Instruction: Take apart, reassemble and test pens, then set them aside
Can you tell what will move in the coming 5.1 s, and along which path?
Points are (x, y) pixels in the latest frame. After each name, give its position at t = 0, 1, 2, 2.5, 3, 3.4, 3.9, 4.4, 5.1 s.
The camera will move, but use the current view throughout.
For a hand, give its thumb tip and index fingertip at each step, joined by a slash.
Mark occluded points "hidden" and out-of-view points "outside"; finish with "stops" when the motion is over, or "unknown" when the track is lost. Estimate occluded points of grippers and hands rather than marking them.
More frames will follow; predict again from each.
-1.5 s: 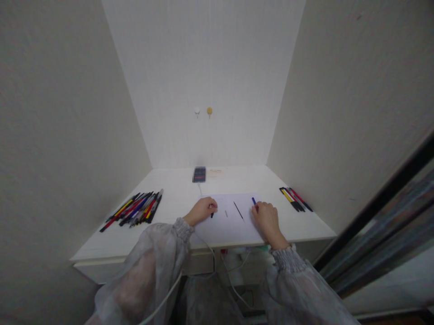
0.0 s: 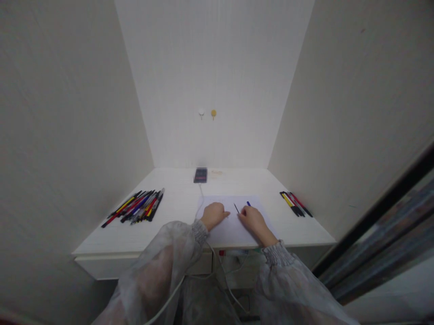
thin ink refill: (238, 210) (243, 204) (223, 209) (219, 208) (219, 209) (219, 209) (223, 212) (223, 205) (218, 208)
black pen tip section: hidden hidden (211, 212) (211, 212) (211, 212) (211, 212) (211, 212) (211, 212) (206, 193)
left hand: (230, 213)/(222, 214) (230, 216)/(225, 213) (216, 196)/(218, 193) (213, 195)/(214, 195) (213, 195)/(215, 198) (215, 196)/(216, 199) (219, 199)/(220, 203) (215, 202)/(208, 208) (207, 190)/(210, 194)
right hand: (241, 214)/(242, 215) (242, 209)/(243, 210) (224, 214)/(225, 215) (221, 215)/(222, 216) (221, 215)/(221, 216) (221, 214)/(222, 215) (221, 211)/(221, 211) (222, 208)/(224, 209) (219, 215)/(220, 216)

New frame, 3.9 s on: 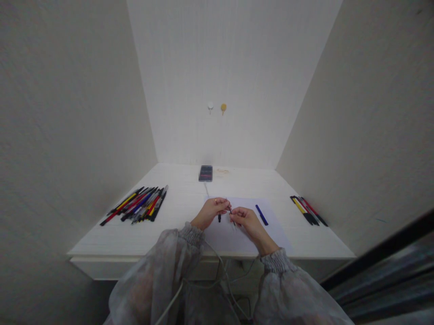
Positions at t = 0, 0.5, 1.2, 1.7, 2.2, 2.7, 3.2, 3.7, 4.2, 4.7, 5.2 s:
blue pen barrel: (262, 215) (262, 215) (262, 215) (262, 215) (262, 215) (262, 215) (258, 215) (254, 215) (255, 220) stops
thin ink refill: (233, 217) (233, 209) (227, 212) (227, 211) (232, 214) (232, 214) (232, 204) (228, 200) (228, 200) (229, 201) (230, 216)
black pen tip section: (220, 217) (220, 217) (216, 195) (218, 196) (228, 205) (226, 204) (221, 198) (216, 197) (217, 195) (217, 197) (221, 205)
left hand: (229, 203)/(230, 206) (224, 205)/(216, 210) (216, 192)/(218, 196) (219, 194)/(219, 199) (229, 206)/(226, 208) (229, 207)/(229, 206) (221, 198)/(220, 198) (217, 195)/(216, 197) (218, 195)/(216, 196) (219, 196)/(218, 197) (226, 204)/(223, 205)
right hand: (231, 216)/(231, 215) (233, 213)/(234, 213) (229, 220)/(229, 221) (230, 219)/(229, 222) (231, 216)/(235, 213) (232, 215)/(238, 215) (248, 204)/(247, 209) (260, 212)/(261, 214) (255, 222)/(254, 219) (259, 221)/(256, 221) (260, 223)/(257, 220)

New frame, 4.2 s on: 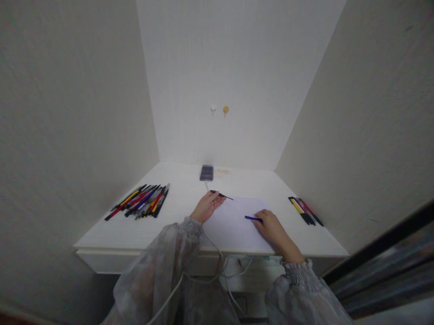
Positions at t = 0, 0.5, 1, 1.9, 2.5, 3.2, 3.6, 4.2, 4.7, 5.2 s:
blue pen barrel: (254, 218) (255, 219) (255, 219) (258, 217) (264, 207) (269, 206) (267, 205) (260, 214) (256, 215) (257, 219)
thin ink refill: (229, 198) (230, 199) (231, 214) (233, 212) (234, 213) (234, 213) (234, 213) (234, 213) hidden hidden
black pen tip section: (218, 193) (219, 195) (222, 203) (224, 212) hidden hidden hidden hidden hidden hidden
small white pen clicker piece: hidden hidden hidden hidden hidden hidden hidden (247, 203) (247, 209) (248, 212)
left hand: (219, 193)/(218, 194) (220, 194)/(219, 195) (227, 202)/(224, 203) (226, 213)/(224, 212) (226, 214)/(228, 210) (246, 225)/(243, 218) (244, 219)/(244, 219) (249, 207)/(245, 204) (248, 212)/(245, 208) (249, 214)/(248, 212)
right hand: (254, 220)/(254, 217) (259, 220)/(256, 219) (260, 221)/(256, 219) (263, 220)/(259, 218) (265, 215)/(266, 211) (267, 210)/(266, 207) (265, 212)/(264, 208) (258, 217)/(255, 214) (256, 219)/(252, 215) (254, 223)/(250, 218)

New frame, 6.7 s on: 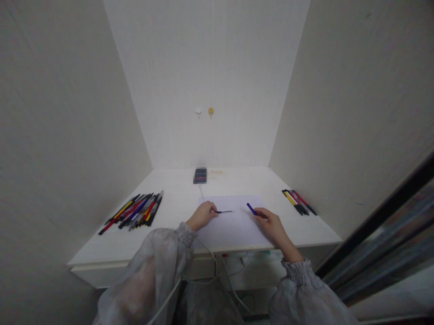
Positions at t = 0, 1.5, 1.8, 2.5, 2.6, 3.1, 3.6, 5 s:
blue pen barrel: (253, 210) (244, 216) (240, 217) (237, 217) stops
left hand: (218, 214)/(217, 212) (219, 211)/(221, 209) (222, 213)/(223, 211) (223, 215)/(224, 214) stops
right hand: (255, 216)/(253, 211) (249, 220)/(243, 215) (244, 221)/(237, 216) (243, 221)/(235, 217) (243, 220)/(236, 218) (241, 219)/(242, 223) (240, 221)/(238, 222) (238, 220)/(237, 223)

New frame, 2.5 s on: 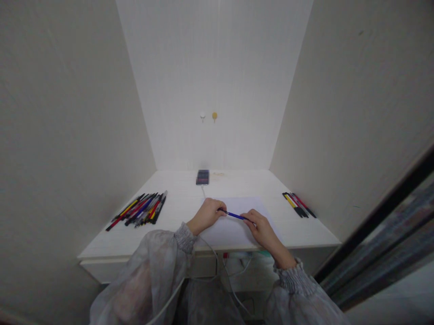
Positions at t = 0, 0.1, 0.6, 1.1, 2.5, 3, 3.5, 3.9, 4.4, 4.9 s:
right hand: (245, 220)/(238, 216) (245, 219)/(238, 217) (244, 218)/(244, 222) (242, 220)/(240, 222) (241, 219)/(239, 222) (239, 222)/(239, 229) (240, 220)/(239, 220) (241, 220)/(241, 218) stops

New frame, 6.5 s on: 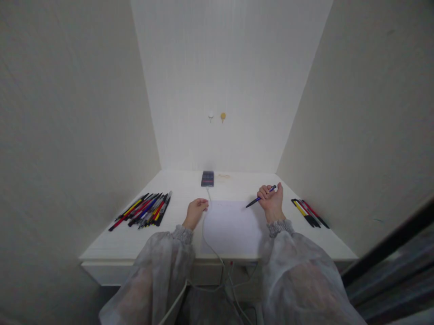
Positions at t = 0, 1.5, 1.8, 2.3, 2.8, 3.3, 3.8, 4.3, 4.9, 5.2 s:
blue pen barrel: (265, 194) (261, 198) (263, 197) (253, 195) (256, 195) (252, 196) (250, 197) (253, 197) (264, 197) (275, 193)
black pen tip section: (251, 203) (249, 211) (248, 201) (235, 192) (238, 198) (238, 203) (238, 203) (238, 203) (244, 195) (259, 204)
left hand: (209, 203)/(208, 203) (210, 207)/(211, 208) (211, 208)/(212, 209) (213, 211)/(214, 210) (214, 213)/(216, 211) stops
right hand: (279, 182)/(271, 189) (271, 190)/(265, 192) (270, 188)/(268, 195) (249, 189)/(248, 191) (244, 192)/(245, 195) (236, 197)/(239, 203) (237, 199)/(239, 204) (237, 198)/(239, 203) (247, 193)/(249, 194) (264, 197)/(264, 196)

